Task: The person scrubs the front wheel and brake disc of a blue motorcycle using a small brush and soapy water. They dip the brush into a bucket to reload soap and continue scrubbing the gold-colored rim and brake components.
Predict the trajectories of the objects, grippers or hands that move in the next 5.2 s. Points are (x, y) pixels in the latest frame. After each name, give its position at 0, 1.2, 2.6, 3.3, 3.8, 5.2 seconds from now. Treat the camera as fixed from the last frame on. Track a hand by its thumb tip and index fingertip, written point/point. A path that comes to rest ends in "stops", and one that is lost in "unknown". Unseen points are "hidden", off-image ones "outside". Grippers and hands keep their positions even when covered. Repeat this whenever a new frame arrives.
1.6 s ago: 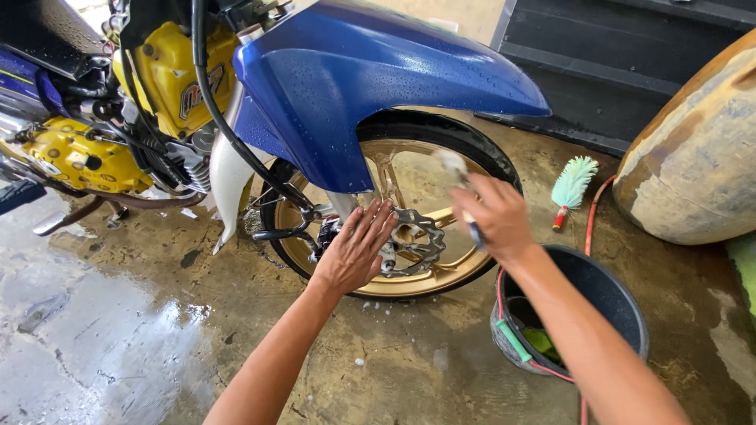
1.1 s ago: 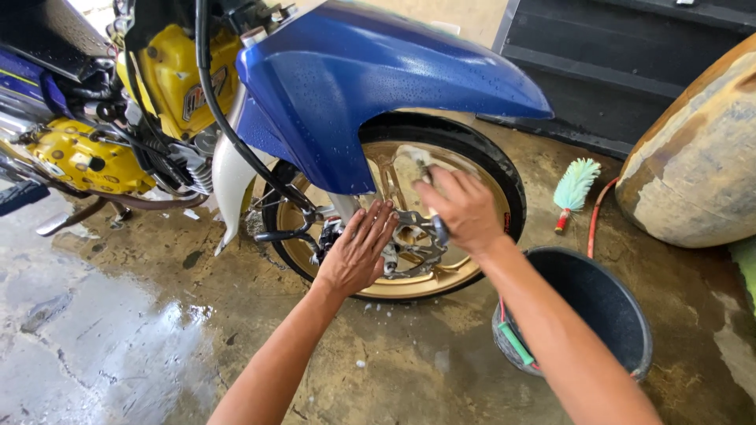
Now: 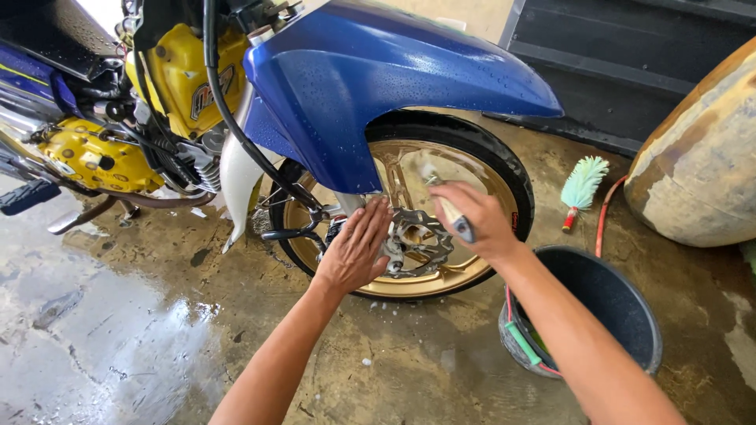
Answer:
small wooden paintbrush: (446, 204) (458, 198) (442, 197) (441, 195) (423, 204) (452, 206)
left hand: (383, 256)/(389, 210) (380, 242)/(387, 207) (377, 224)/(374, 177) stops
right hand: (435, 199)/(425, 190) (440, 179)/(444, 169) (426, 180)/(434, 163) (423, 181)/(425, 168) (399, 188)/(400, 181) (443, 193)/(453, 172)

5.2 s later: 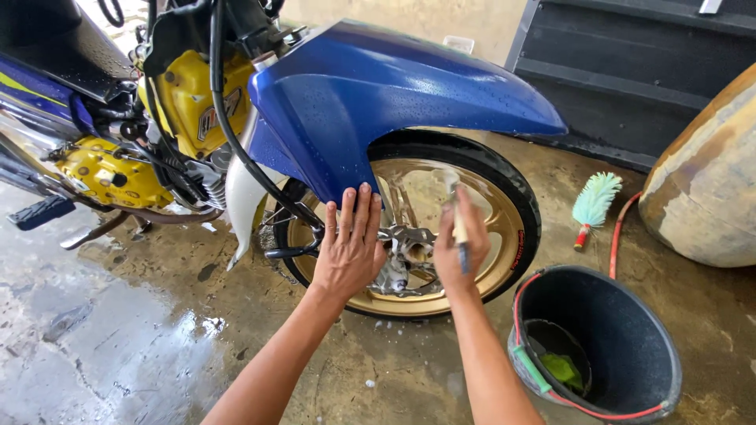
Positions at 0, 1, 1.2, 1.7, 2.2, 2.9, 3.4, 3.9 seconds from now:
small wooden paintbrush: (457, 220) (485, 242) (465, 231) (481, 234) (505, 246) (492, 240) (530, 250) (553, 284)
left hand: (376, 240)/(379, 195) (390, 258)/(407, 222) (394, 262)/(410, 225) (401, 269)/(418, 230) (409, 276)/(425, 233) unknown
right hand: (448, 207)/(459, 185) (492, 235)/(493, 218) (470, 216)/(457, 196) (485, 220)/(479, 200) (516, 248)/(506, 220) (524, 238)/(516, 214) (543, 247)/(537, 230) (546, 287)/(546, 287)

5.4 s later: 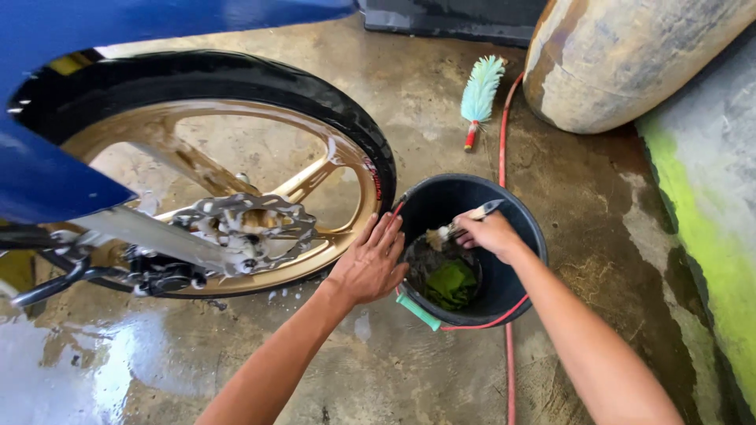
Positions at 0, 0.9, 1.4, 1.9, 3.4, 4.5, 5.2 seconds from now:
small wooden paintbrush: (464, 222) (352, 192) (307, 177) (324, 178) (324, 213) (291, 172) (286, 161)
left hand: (403, 265)/(400, 235) (244, 250)/(244, 202) (268, 253)/(259, 195) (265, 266)/(263, 201) (254, 259)/(265, 204) (261, 270)/(248, 200) (259, 274)/(245, 201)
right hand: (458, 223)/(455, 222) (348, 194)/(338, 172) (303, 184)/(287, 163) (329, 170)/(298, 150) (321, 215)/(310, 205) (292, 181)/(287, 177) (267, 177)/(283, 177)

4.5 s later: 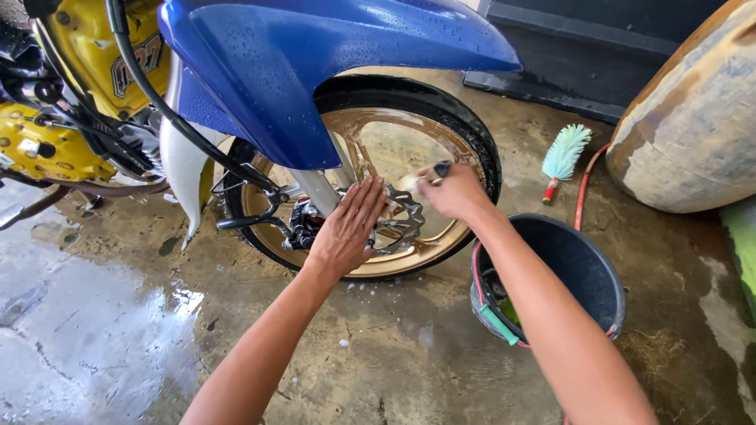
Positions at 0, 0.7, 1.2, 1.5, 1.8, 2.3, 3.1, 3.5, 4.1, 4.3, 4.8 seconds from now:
small wooden paintbrush: (425, 176) (417, 168) (425, 166) (425, 167) (420, 170) (429, 171) (424, 190) (445, 203) (471, 186) (441, 201) (464, 206)
left hand: (372, 253)/(384, 192) (369, 255)/(383, 192) (369, 254)/(383, 193) (368, 254)/(382, 193) (368, 253)/(382, 194) (368, 251)/(384, 193) (367, 244)/(393, 194) (373, 243)/(395, 193) (379, 247)/(408, 193) stops
right hand: (427, 182)/(418, 180) (401, 177)/(408, 180) (416, 178)/(438, 190) (414, 180)/(423, 186) (410, 180)/(408, 179) (414, 175)/(425, 185) (418, 198)/(416, 194) (447, 205)/(442, 196) (468, 191)/(465, 185) (441, 207)/(434, 195) (462, 201)/(457, 184)

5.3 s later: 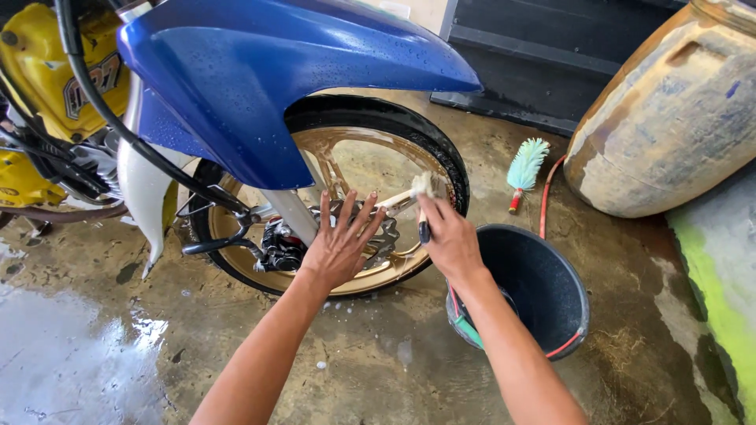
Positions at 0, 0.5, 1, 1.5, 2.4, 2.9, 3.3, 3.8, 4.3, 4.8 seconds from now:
small wooden paintbrush: (423, 209) (419, 213) (444, 213) (430, 220) (430, 209) (445, 213) (449, 209) (439, 206) (412, 207) (386, 204)
left hand: (359, 258)/(381, 209) (357, 255)/(383, 209) (356, 254)/(384, 209) (359, 254)/(383, 208) (359, 254)/(382, 208) (360, 253)/(385, 209) (360, 253)/(385, 208) (360, 249)/(384, 205) (380, 227)/(387, 200) (386, 209)/(395, 196)
right hand: (416, 213)/(414, 195) (427, 216)/(419, 200) (433, 205)/(427, 192) (436, 217)/(423, 209) (432, 219)/(419, 201) (448, 209)/(439, 198) (444, 212)/(438, 197) (431, 217)/(426, 205) (405, 210)/(409, 200) (431, 198)/(443, 181)

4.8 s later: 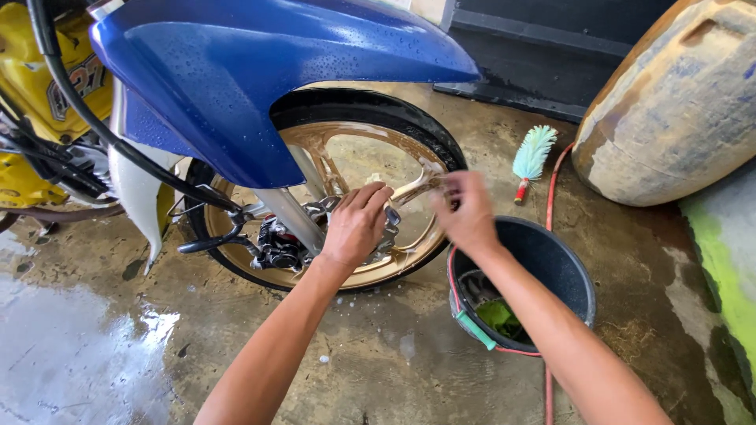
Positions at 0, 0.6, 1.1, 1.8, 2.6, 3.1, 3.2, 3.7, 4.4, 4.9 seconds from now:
small wooden paintbrush: (384, 201) (383, 207) (378, 209) (380, 209) (391, 213) (381, 211) (379, 211) (410, 172) (397, 190) (399, 203)
motorcycle front wheel with gold rim: (327, 196) (334, 193) (334, 192) (335, 199) (331, 196) (330, 199) (330, 199) (338, 195) (341, 204) (333, 206)
left hand: (384, 206)/(393, 192) (383, 205)/(389, 194) (374, 204)/(386, 192) (370, 199)/(383, 189) (374, 203)/(395, 189) (370, 197)/(380, 178) (371, 200)/(381, 182) (354, 223)/(352, 186) (344, 219)/(348, 199) (342, 228)/(344, 193)
right hand: (431, 194)/(444, 176) (460, 186)/(467, 184) (447, 155)/(454, 154) (425, 187)/(451, 131) (445, 160)/(455, 142) (385, 219)/(377, 201) (382, 215)/(375, 198) (395, 179)/(401, 170) (387, 180)/(381, 165) (404, 190)/(404, 171)

